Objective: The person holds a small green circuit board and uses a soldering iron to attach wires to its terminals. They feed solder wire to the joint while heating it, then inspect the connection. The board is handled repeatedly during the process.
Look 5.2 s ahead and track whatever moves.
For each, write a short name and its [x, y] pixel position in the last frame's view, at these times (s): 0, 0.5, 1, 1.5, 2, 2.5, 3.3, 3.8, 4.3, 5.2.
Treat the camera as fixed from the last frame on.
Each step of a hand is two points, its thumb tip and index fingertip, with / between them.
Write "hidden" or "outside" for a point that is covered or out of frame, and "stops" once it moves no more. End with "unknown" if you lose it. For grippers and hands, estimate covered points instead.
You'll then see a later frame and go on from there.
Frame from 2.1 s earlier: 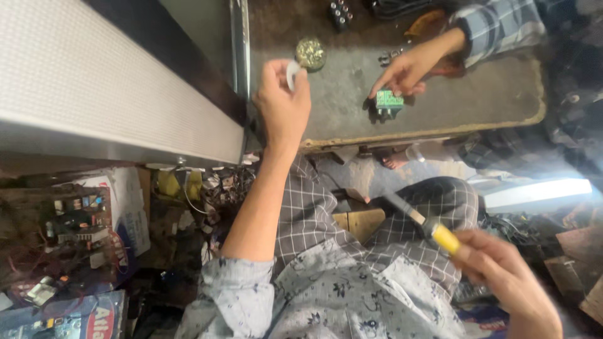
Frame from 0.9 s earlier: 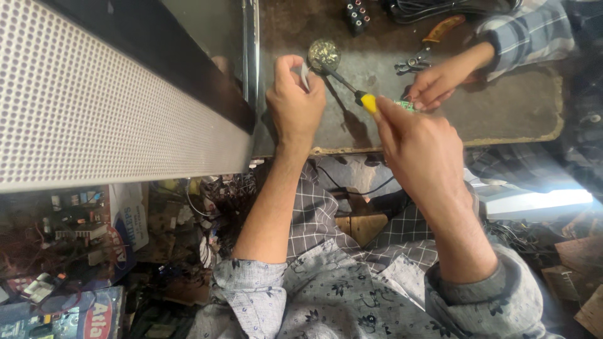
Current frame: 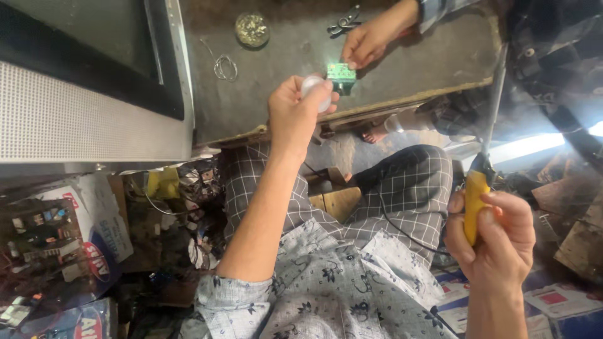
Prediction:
yellow-handled soldering iron: [480, 174] [499, 179] [443, 191] [422, 174] [408, 164] [407, 162] [410, 159] stops
small white solder wire spool: [316, 93] [329, 101] [331, 109] [336, 109] [337, 107] stops
left hand: [327, 82]/[323, 84] [340, 95]/[334, 92] [341, 104]/[334, 101] [347, 100]/[338, 102] [347, 99]/[336, 101] [348, 99]/[337, 102] [350, 98]/[340, 100] stops
right hand: [491, 211]/[492, 196] [511, 221]/[507, 205] [463, 216]/[473, 193] [425, 191]/[434, 174] [411, 178]/[422, 163] [414, 174]/[419, 160] [421, 170]/[425, 156] [413, 174]/[416, 159] [419, 172]/[416, 155] [418, 169]/[416, 154]

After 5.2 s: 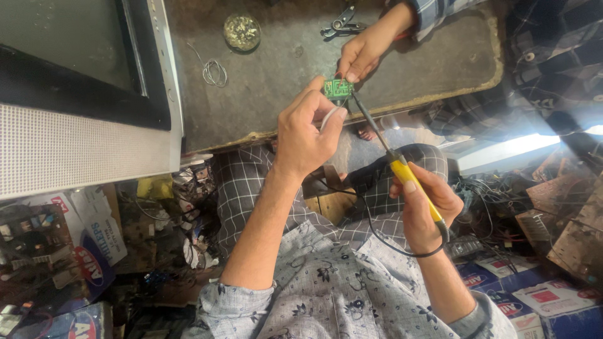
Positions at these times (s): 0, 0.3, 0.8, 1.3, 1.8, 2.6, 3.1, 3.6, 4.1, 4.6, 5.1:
yellow-handled soldering iron: [400, 169] [401, 165] [393, 162] [404, 180] [417, 209] [424, 220] [465, 214] [435, 190] [433, 168] [418, 166] [405, 161]
small white solder wire spool: [331, 119] [326, 118] [318, 113] [305, 112] [269, 80] [205, 23] [235, 126] [280, 148] [319, 113] [321, 109] [319, 108]
small green circuit board: [337, 89] [332, 88] [325, 82] [320, 81] [320, 81] [320, 81] [320, 81] [320, 81] [325, 79] stops
left hand: [341, 111]/[330, 111] [335, 113]/[326, 112] [320, 113]/[312, 111] [306, 117]/[300, 116] [132, 325]/[113, 308] [210, 29]/[199, 27] [239, 125]/[234, 121] [283, 146]/[278, 145] [322, 107]/[305, 111] [326, 104]/[309, 110] [324, 102]/[309, 107]
right hand: [411, 183]/[409, 166] [415, 178]/[412, 162] [408, 175]/[404, 159] [420, 191]/[417, 174] [437, 225]/[429, 205] [443, 254]/[450, 227] [485, 244]/[487, 216] [435, 207]/[448, 191] [446, 180]/[456, 166] [430, 177]/[438, 164] [416, 172]/[422, 160]

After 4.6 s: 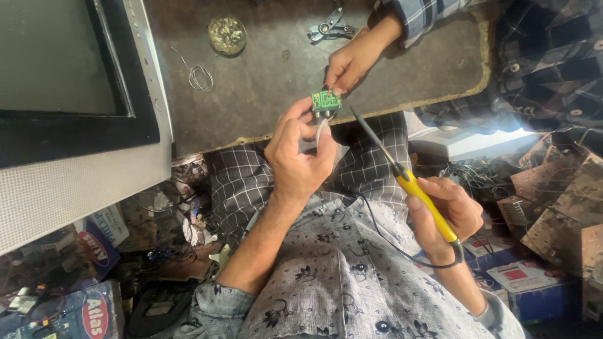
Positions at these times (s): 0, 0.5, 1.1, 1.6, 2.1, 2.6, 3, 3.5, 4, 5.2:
yellow-handled soldering iron: [406, 181] [395, 176] [392, 173] [399, 166] [399, 166] [398, 167] [402, 166] [400, 168] [397, 172] [399, 166]
right hand: [416, 192]/[423, 181] [404, 186]/[410, 176] [401, 184]/[406, 173] [412, 176]/[409, 166] [409, 181]/[409, 165] [411, 179]/[409, 165] [416, 178]/[412, 164] [415, 179]/[409, 166] [412, 182]/[409, 169] [408, 182]/[408, 165]

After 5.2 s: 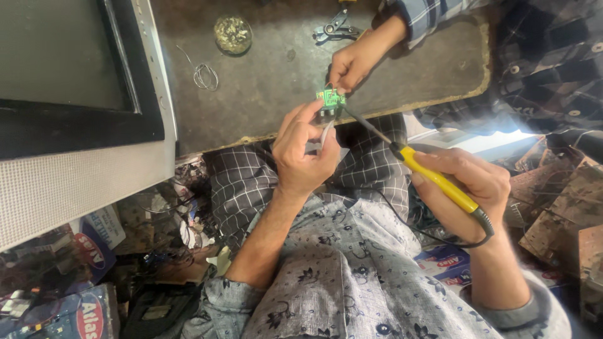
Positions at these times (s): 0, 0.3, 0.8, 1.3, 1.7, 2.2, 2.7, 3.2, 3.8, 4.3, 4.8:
yellow-handled soldering iron: [410, 157] [402, 158] [396, 160] [404, 143] [411, 140] [423, 227] [422, 175] [323, 87] [294, 81] [442, 180] [450, 190]
small white solder wire spool: [327, 132] [327, 130] [327, 129] [326, 129] [326, 132] [269, 159] [225, 180] [231, 55] [232, 57] [283, 127] [346, 331]
left hand: [331, 128]/[319, 134] [331, 126]/[318, 134] [330, 125]/[315, 133] [326, 131]/[313, 135] [322, 130]/[310, 134] [186, 315]/[174, 323] [224, 192]/[220, 191] [230, 55]/[231, 73] [231, 54]/[232, 71] [280, 123]/[277, 122] [423, 318]/[469, 288]
right hand: [419, 173]/[419, 156] [414, 180]/[414, 160] [405, 181]/[405, 160] [415, 159]/[414, 140] [421, 153]/[417, 135] [438, 244]/[422, 221] [443, 200]/[442, 173] [338, 106]/[339, 83] [306, 97]/[304, 78] [452, 196]/[455, 181] [459, 203]/[463, 193]

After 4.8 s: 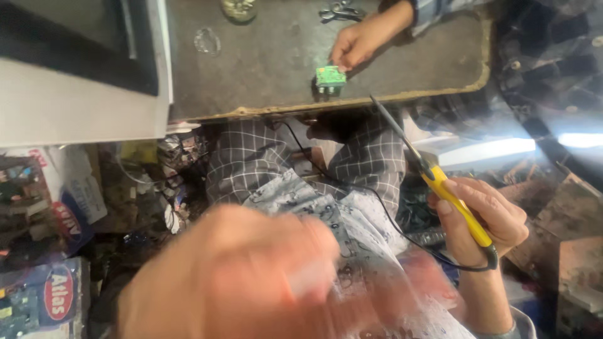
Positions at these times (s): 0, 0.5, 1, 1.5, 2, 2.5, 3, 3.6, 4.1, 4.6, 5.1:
yellow-handled soldering iron: [436, 179] [433, 191] [439, 175] [424, 156] [418, 155] [422, 156] [412, 155] [406, 150] [407, 150] [407, 148] [405, 139]
small white solder wire spool: [309, 278] [301, 166] [298, 122] [314, 103] [322, 101] [329, 104] [331, 103] [333, 105] stops
left hand: [393, 267]/[444, 235] outside [305, 147]/[292, 106] [320, 107]/[314, 96] [325, 107]/[320, 93] [329, 112]/[326, 98] [331, 110]/[328, 95] [334, 111]/[327, 100] [330, 110]/[328, 100] [335, 107]/[329, 98] [336, 108]/[332, 96]
right hand: [444, 193]/[449, 182] [441, 206]/[447, 193] [444, 189]/[450, 177] [434, 171]/[438, 157] [429, 170]/[433, 155] [433, 170]/[436, 157] [423, 169]/[427, 154] [417, 165]/[420, 152] [419, 166]/[423, 153] [418, 164]/[420, 148] [416, 161]/[414, 142]

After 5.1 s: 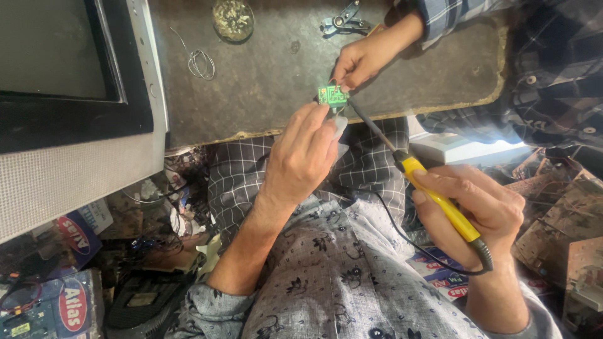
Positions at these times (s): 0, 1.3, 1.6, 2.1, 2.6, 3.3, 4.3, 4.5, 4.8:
yellow-handled soldering iron: [412, 169] [402, 177] [404, 176] [409, 174] [424, 223] [429, 196] [404, 177] [402, 175] [402, 171]
small white solder wire spool: [338, 126] [334, 128] [334, 129] [328, 134] [325, 133] stops
small green circuit board: [333, 95] [330, 101] [329, 102] [332, 105] [335, 108] [334, 105] stops
left hand: [337, 131]/[333, 120] [331, 131]/[328, 123] [327, 135]/[326, 125] [325, 143]/[321, 132] [75, 324]/[65, 322] [329, 138]/[319, 128] stops
right hand: [423, 192]/[422, 174] [419, 189]/[422, 173] [422, 191]/[421, 174] [432, 187]/[427, 172] [448, 233]/[441, 218] [438, 209]/[449, 196] [418, 191]/[421, 177] [415, 190]/[420, 176] [417, 188]/[419, 173]

